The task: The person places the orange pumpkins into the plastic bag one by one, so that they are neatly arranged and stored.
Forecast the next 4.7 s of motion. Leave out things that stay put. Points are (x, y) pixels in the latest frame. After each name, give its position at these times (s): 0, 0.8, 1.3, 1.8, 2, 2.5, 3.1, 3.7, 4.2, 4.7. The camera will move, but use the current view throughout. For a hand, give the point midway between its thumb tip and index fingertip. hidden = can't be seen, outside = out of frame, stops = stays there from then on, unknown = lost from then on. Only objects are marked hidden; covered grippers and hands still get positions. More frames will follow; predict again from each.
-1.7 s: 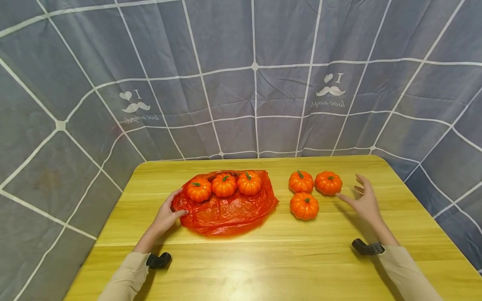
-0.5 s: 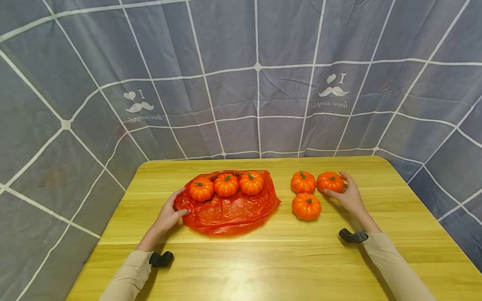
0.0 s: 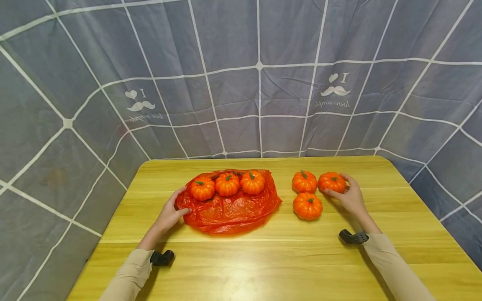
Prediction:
small orange pumpkin: (331, 183) (335, 179) (316, 177) (288, 179) (277, 180) (252, 185) (229, 189) (212, 201) (207, 207) (206, 211)
right hand: (333, 182) (335, 179) (316, 179) (286, 180) (275, 181) (250, 186) (225, 190) (209, 201) (204, 208) (202, 211)

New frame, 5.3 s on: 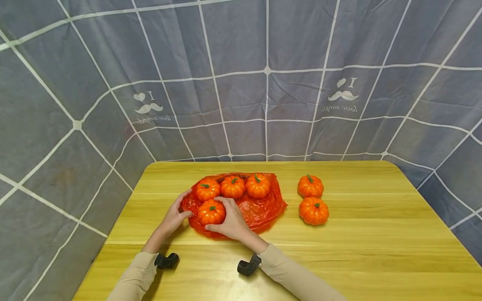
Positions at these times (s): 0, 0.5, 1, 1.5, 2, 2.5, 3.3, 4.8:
small orange pumpkin: (313, 211) (313, 211) (313, 211) (313, 211) (313, 211) (313, 211) (315, 210) (253, 201)
right hand: (207, 213) (213, 209) (234, 200) (265, 193) (304, 190) (320, 198) (312, 208) (249, 201)

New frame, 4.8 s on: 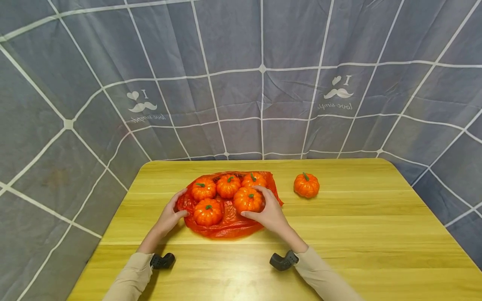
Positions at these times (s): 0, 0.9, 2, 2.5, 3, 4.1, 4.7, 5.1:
small orange pumpkin: (249, 200) (236, 208) stops
right hand: (245, 200) (232, 209) (233, 209) (251, 199) (287, 187) (307, 184) stops

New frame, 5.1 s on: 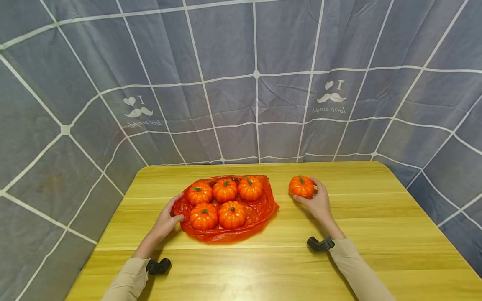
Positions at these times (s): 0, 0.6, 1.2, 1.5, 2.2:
small orange pumpkin: (301, 187) (288, 187) (268, 197) (261, 204) (258, 209)
right hand: (301, 187) (287, 189) (266, 199) (260, 205) (257, 211)

